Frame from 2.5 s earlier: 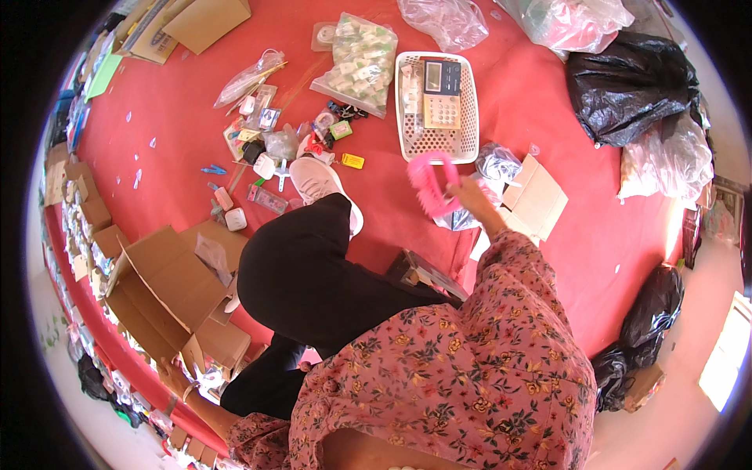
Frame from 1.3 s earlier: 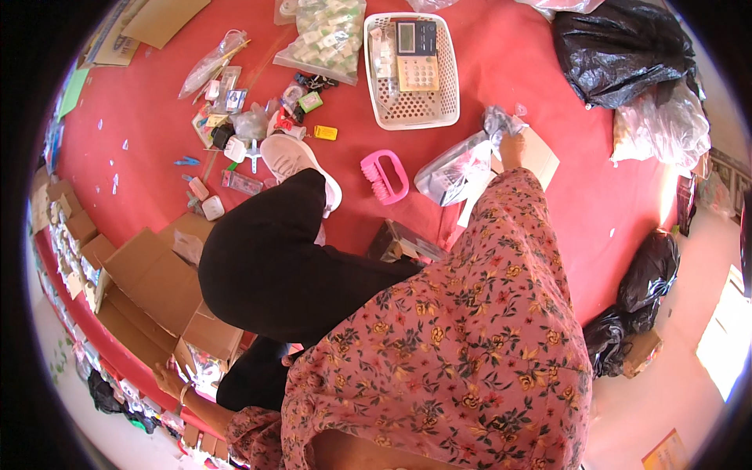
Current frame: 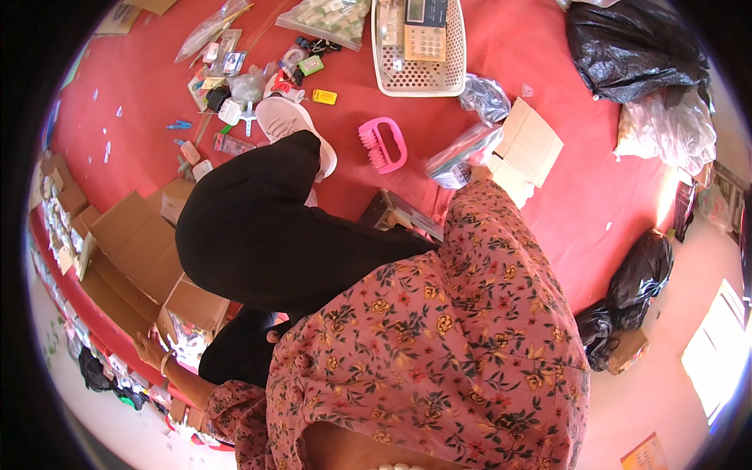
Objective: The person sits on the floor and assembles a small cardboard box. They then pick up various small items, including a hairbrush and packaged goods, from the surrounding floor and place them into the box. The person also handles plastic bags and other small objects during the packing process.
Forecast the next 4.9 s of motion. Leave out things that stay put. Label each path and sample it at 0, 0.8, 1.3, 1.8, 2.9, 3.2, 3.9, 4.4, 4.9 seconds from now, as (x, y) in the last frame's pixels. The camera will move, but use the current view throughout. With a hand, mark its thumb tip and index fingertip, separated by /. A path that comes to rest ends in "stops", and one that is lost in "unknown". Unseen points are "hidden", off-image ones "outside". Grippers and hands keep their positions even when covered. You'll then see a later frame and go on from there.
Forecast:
open cardboard box: (129, 264) (137, 252) (134, 263) (136, 268) (142, 271) stops
clear zip bag of goods: (463, 154) (437, 145) hidden hidden hidden hidden hidden hidden hidden
card pack of colorful items: (204, 90) (204, 90) (204, 90) (204, 90) (204, 90) (204, 90) (204, 90) (208, 82) (225, 76)
long clear packet with beige contents: (229, 43) (229, 43) (229, 43) (229, 43) (229, 43) (229, 43) (259, 29) (277, 22) (277, 22)
left hand: (138, 330)/(137, 329) (141, 321)/(141, 319) (140, 322)/(141, 323) (143, 329)/(148, 328) stops
right hand: (471, 161)/(475, 166) (468, 124)/(471, 130) (334, 7)/(348, 10) (220, 102)/(222, 101) (216, 100)/(218, 91) (233, 114)/(233, 109) (241, 65)/(246, 62) (207, 93)/(205, 92) (223, 66)/(225, 66)

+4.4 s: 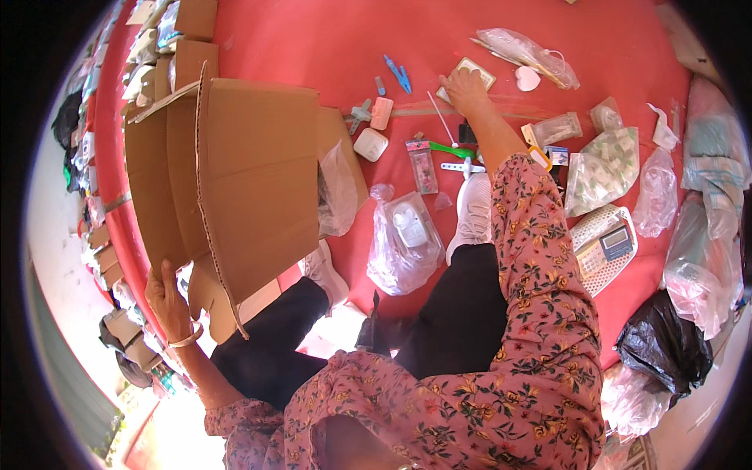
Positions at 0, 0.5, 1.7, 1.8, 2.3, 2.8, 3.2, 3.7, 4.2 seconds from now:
open cardboard box: (223, 188) (227, 188) (206, 233) (207, 237) (206, 237) (204, 227) (216, 219) (218, 223) (216, 211)
card pack of colorful items: (466, 82) (485, 103) (232, 190) (237, 172) (291, 141) (316, 125) (294, 127) (269, 155) (269, 155)
left hand: (164, 262)/(171, 255) (164, 263)/(171, 254) (189, 262)/(195, 252) (193, 264)/(198, 254) (194, 266)/(193, 250) (196, 263)/(199, 258) (191, 260)/(192, 253) (180, 246)/(179, 241) (170, 247)/(175, 233)
right hand: (451, 86)/(450, 81) (494, 95)/(494, 94) (215, 157)/(228, 153) (223, 137)/(237, 138) (291, 129)/(292, 119) (308, 124)/(311, 116) (272, 114)/(284, 107) (282, 189)/(330, 138) (273, 191)/(287, 163)

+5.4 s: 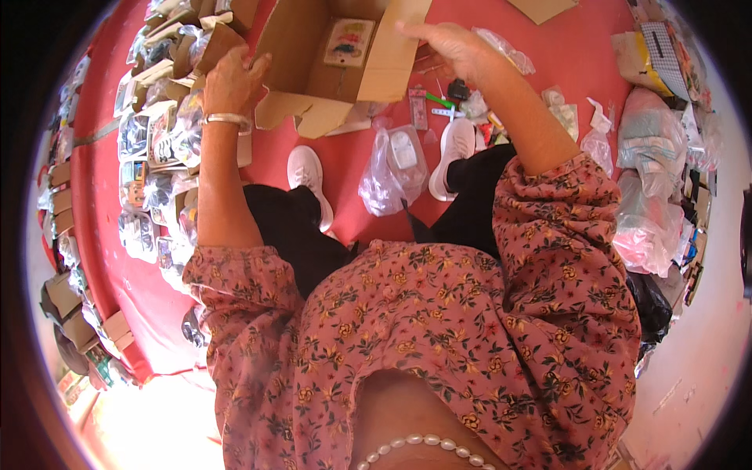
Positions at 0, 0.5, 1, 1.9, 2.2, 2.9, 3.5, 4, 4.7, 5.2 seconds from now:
open cardboard box: (338, 53) (327, 56) (322, 37) (313, 34) (307, 38) (325, 45) (314, 50) (324, 45) (320, 39) (328, 39)
left hand: (268, 56)/(247, 51) (263, 52)/(237, 39) (244, 53)/(229, 49) (234, 52)/(224, 45) (233, 58)/(215, 45) (264, 55)/(251, 41) (238, 79)/(231, 67) (251, 63)/(243, 55) (245, 63)/(240, 50) (266, 49)/(234, 31)
right hand: (397, 31)/(400, 46) (463, 31)/(464, 34) (409, 218)/(409, 210) (403, 202)/(402, 191) (499, 207)/(494, 196) unknown

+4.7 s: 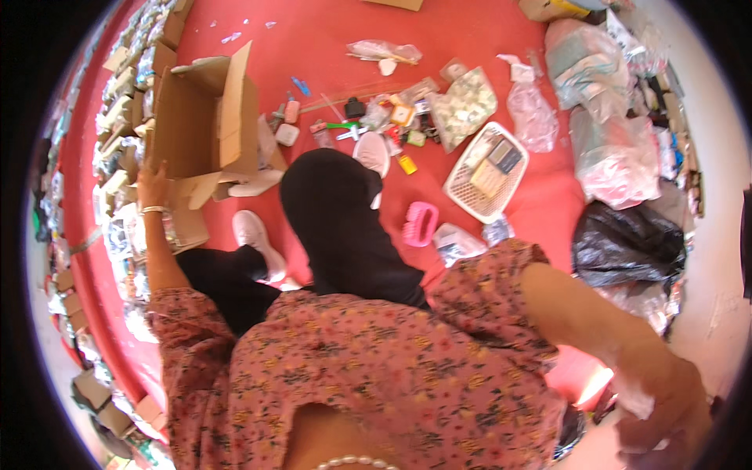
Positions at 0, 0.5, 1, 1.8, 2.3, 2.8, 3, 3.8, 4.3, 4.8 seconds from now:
open cardboard box: (209, 120) (208, 120) (211, 119) (198, 143) (206, 131) (202, 135) (202, 132) (198, 138) stops
orange and white square case: (402, 114) (402, 114) (402, 114) (387, 143) (430, 158) (439, 160) stops
small green box: (416, 137) (416, 137) (416, 137) (416, 137) (416, 137) (410, 137) (419, 132) (371, 138) (401, 180) (401, 180)
left hand: (162, 160)/(156, 151) (165, 147)/(144, 141) (160, 152)/(157, 149) (151, 171)/(139, 166) (158, 152)/(138, 139) (157, 153)/(137, 141) (154, 159)/(139, 146) (153, 162)/(139, 147) (151, 165)/(136, 152) (149, 168)/(135, 157)
right hand: (664, 464)/(670, 454) (686, 420)/(680, 420) (440, 111)/(437, 113) (391, 153)/(395, 133) (429, 166)/(445, 155) (413, 151)/(419, 137) (424, 139)/(424, 138) (379, 142)/(384, 142) (410, 154)/(418, 161) (404, 155)/(409, 156)

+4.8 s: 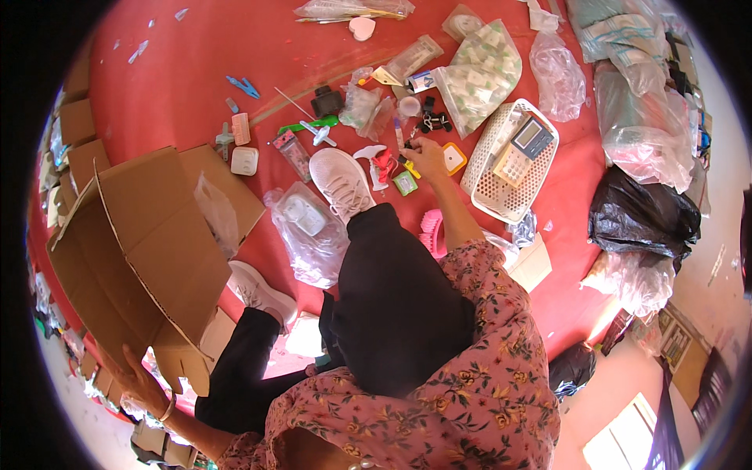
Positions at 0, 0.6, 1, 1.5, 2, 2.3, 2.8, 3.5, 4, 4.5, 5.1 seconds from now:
open cardboard box: (139, 261) (138, 259) (140, 261) (138, 256) (141, 266) (142, 254) (134, 237) (139, 230) (138, 224) (157, 346) (165, 391)
bunch of black clips: (434, 121) (434, 121) (410, 145) (429, 134) (404, 158) (404, 158) hidden hidden hidden hidden hidden
small pen-shaped tool: (399, 136) (435, 129) (434, 115) (434, 115) (434, 115) hidden hidden hidden hidden hidden hidden
left hand: (118, 345)/(97, 337) (119, 344)/(100, 342) (118, 345)/(94, 337) (119, 344)/(93, 338) (122, 347)/(91, 341) (123, 338)/(114, 330) (116, 298)/(119, 295) (139, 321)/(140, 312) (141, 347)/(91, 341) (122, 404)/(105, 435) (136, 440)/(122, 463)
right hand: (404, 150)/(411, 147) (436, 146)/(441, 139) (413, 152)/(419, 134) (432, 134)/(424, 129) (420, 148)/(432, 130) (381, 140)/(372, 137) (139, 286)/(153, 259) (135, 247)/(142, 222) (103, 229)/(131, 148) (117, 437)/(105, 408) (345, 279)/(335, 266)

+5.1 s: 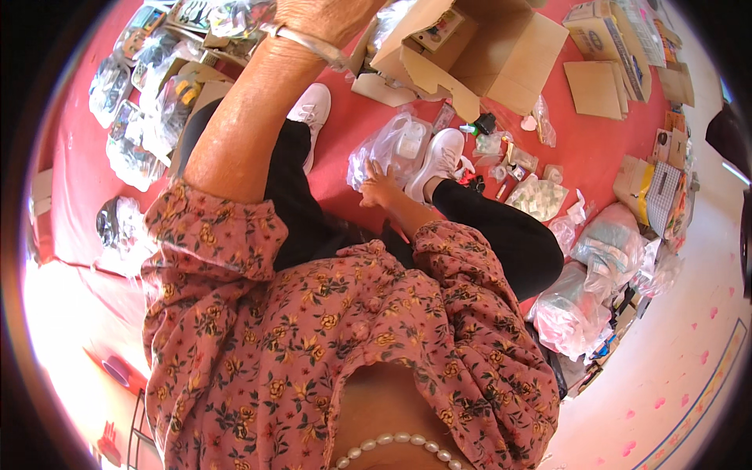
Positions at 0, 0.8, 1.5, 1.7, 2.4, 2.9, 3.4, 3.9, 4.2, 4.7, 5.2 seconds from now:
open cardboard box: (470, 49) (473, 62) (536, 44) stops
translucent pale pink plastic bag: (388, 153) (430, 150) (506, 173) (485, 148) (550, 196) (531, 144) (527, 109) (510, 97) (550, 99) (545, 94) (497, 99)
right hand: (368, 201)/(366, 187) (472, 131)/(469, 132) (617, 145)/(609, 115) (603, 133)/(591, 109) (614, 196)/(608, 183) (604, 165)/(599, 157) (605, 171)/(626, 173) (590, 160)/(585, 159) (638, 217)/(634, 213) (630, 245)/(630, 240) (587, 185)/(606, 181)

